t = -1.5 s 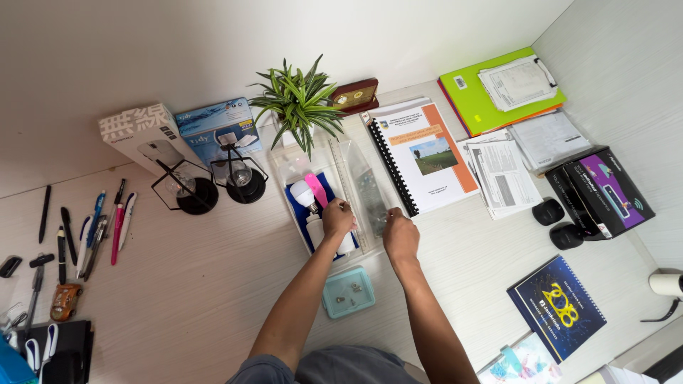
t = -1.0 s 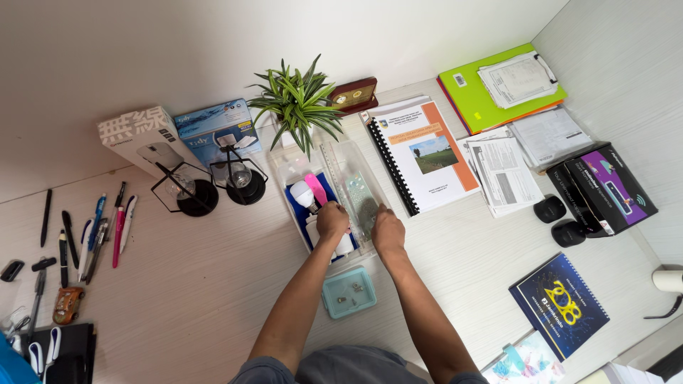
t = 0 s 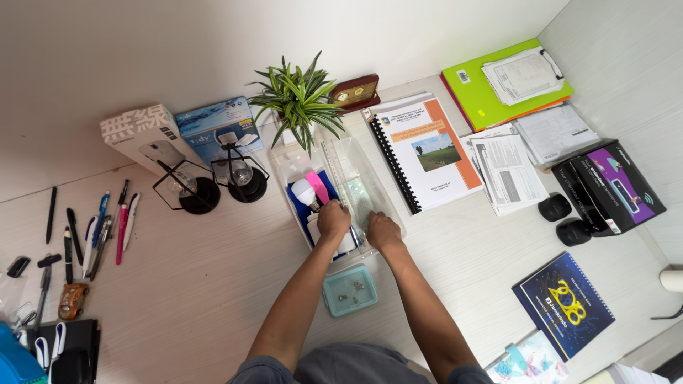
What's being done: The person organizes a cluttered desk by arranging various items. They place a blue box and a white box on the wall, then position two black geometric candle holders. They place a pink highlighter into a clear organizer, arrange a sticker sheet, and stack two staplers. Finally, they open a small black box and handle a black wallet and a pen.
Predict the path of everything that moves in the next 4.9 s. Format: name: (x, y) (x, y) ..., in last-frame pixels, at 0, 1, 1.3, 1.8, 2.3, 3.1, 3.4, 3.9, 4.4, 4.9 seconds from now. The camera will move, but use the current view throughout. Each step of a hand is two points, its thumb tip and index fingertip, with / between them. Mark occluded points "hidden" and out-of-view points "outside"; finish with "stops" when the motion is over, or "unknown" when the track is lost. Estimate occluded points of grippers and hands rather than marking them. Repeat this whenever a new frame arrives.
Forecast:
pale green sticker sheet: (360, 203) (362, 220) stops
left hand: (346, 204)/(344, 209) (334, 251)/(333, 247) (305, 292)/(304, 287) (211, 360)/(212, 352) outside/(148, 379) (60, 374)/(65, 367) (58, 370)/(56, 365) (55, 377)/(51, 378) (56, 376)/(52, 376) outside
right hand: (371, 226)/(372, 219) (340, 257)/(341, 253) (318, 284)/(316, 277) (213, 356)/(214, 346) outside/(159, 375) (117, 369)/(105, 341) (114, 377)/(101, 346) (107, 374)/(103, 344) (106, 380)/(106, 346) (131, 371)/(121, 339)

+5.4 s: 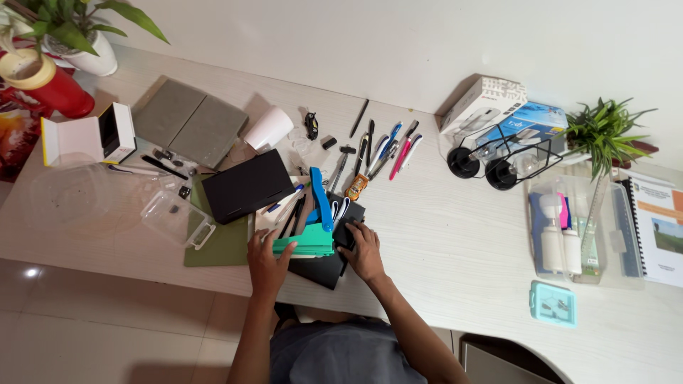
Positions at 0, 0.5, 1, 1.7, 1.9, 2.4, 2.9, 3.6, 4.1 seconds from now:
blue and green stapler: (314, 231) (314, 228) (312, 232) (357, 232) (379, 237) (407, 243) (414, 239) (421, 234) (428, 236)
left hand: (295, 243)/(277, 230) (292, 250)/(270, 236) (295, 255)/(277, 245) (340, 256)/(324, 233) (364, 260)/(353, 234) (397, 264)/(391, 238) (404, 258)/(399, 233) (405, 251)/(407, 219) (400, 252)/(405, 229)
right hand: (340, 250)/(348, 224) (337, 231)/(345, 217) (324, 226)/(338, 213) (376, 224)/(380, 213) (400, 234)/(405, 224) (426, 253)/(434, 241) (432, 248)/(440, 239) (436, 245)/(446, 234) (441, 247)/(451, 234)

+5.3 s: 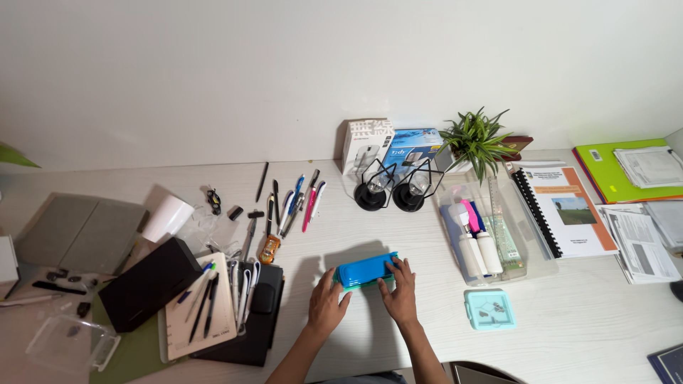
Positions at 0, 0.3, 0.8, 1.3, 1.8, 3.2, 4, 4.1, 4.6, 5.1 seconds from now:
blue and green stapler: (367, 271) (365, 268) (359, 269) (365, 267) (369, 252) (410, 221) stops
left hand: (349, 294)/(342, 286) (347, 287)/(352, 272) (345, 293)/(352, 273) (349, 287)/(353, 269) (353, 280)/(347, 255) (387, 258)/(384, 226) (368, 284)/(363, 264) (361, 288)/(355, 268) (315, 298)/(309, 282) (295, 303)/(290, 289)
right hand: (379, 280)/(387, 263) (369, 280)/(387, 261) (361, 288)/(388, 262) (363, 274)/(390, 260) (367, 261)/(392, 244) (401, 248)/(431, 228) (367, 275)/(390, 255) (360, 279)/(381, 259) (322, 296)/(338, 273) (307, 303)/(319, 283)

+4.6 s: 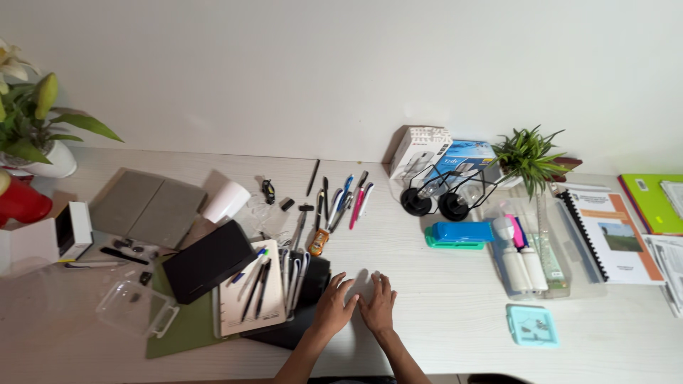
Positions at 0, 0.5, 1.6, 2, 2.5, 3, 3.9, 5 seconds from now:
left hand: (357, 296)/(351, 280) (337, 300)/(332, 286) (323, 302)/(308, 285) (326, 305)/(313, 285) (311, 306)/(310, 288) (312, 304)/(308, 287) (261, 307)/(256, 299) (304, 313)/(283, 287)
right hand: (359, 296)/(375, 275) (344, 302)/(357, 283) (344, 307)/(354, 286) (329, 292)/(333, 279) (316, 295)/(325, 275) (315, 311)/(328, 272) (340, 292)/(345, 273) (301, 295)/(312, 275)

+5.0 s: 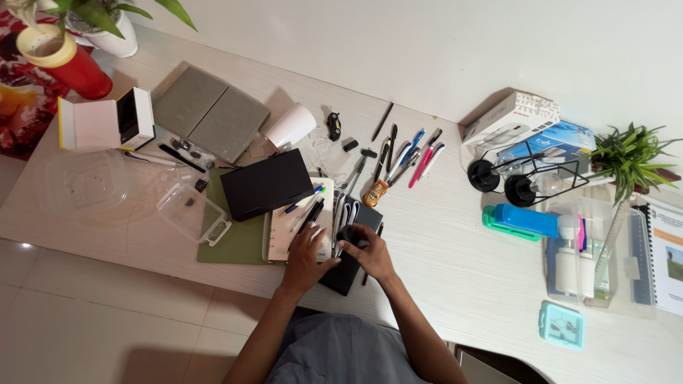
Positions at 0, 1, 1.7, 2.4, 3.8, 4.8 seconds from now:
small black rounded case: (348, 236) (328, 246) (347, 242) (316, 228) (355, 251) (349, 247)
left hand: (338, 260)/(324, 229) (336, 265)/(323, 234) (313, 245)/(309, 234) (265, 245)/(261, 236) (313, 261)/(309, 252) (192, 199)/(189, 193)
right hand: (340, 243)/(353, 226) (327, 252)/(329, 242) (336, 252)/(354, 229) (312, 240)/(323, 213) (347, 261)/(359, 236) (211, 194)/(218, 183)

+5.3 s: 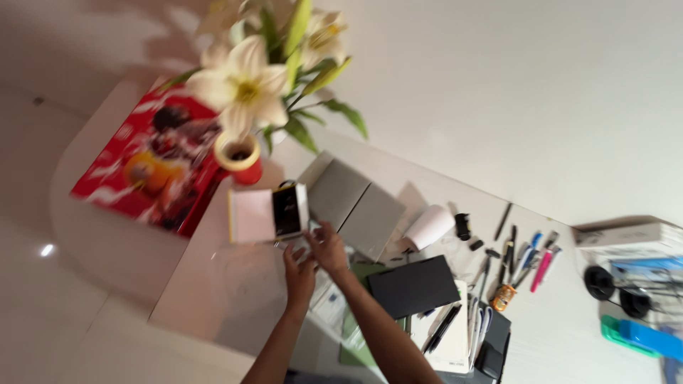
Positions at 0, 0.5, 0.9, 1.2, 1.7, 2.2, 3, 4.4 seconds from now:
black box with white and yellow flap: (276, 212) (290, 211) (304, 217) (337, 233) (401, 282) (444, 340) (512, 358) (575, 383)
left hand: (311, 255)/(295, 244) (313, 245)/(302, 234) (320, 251)/(312, 238) (339, 256)/(341, 250) (378, 290)/(385, 296) (409, 326)/(410, 319) (474, 354)/(464, 343) (521, 373)/(513, 359)
right hand: (305, 232)/(319, 221) (308, 224)/(320, 218) (324, 231)/(333, 228) (352, 251)/(358, 248) (408, 299)/(409, 293) (452, 350)/(449, 343) (508, 373)/(499, 368) outside/(556, 381)

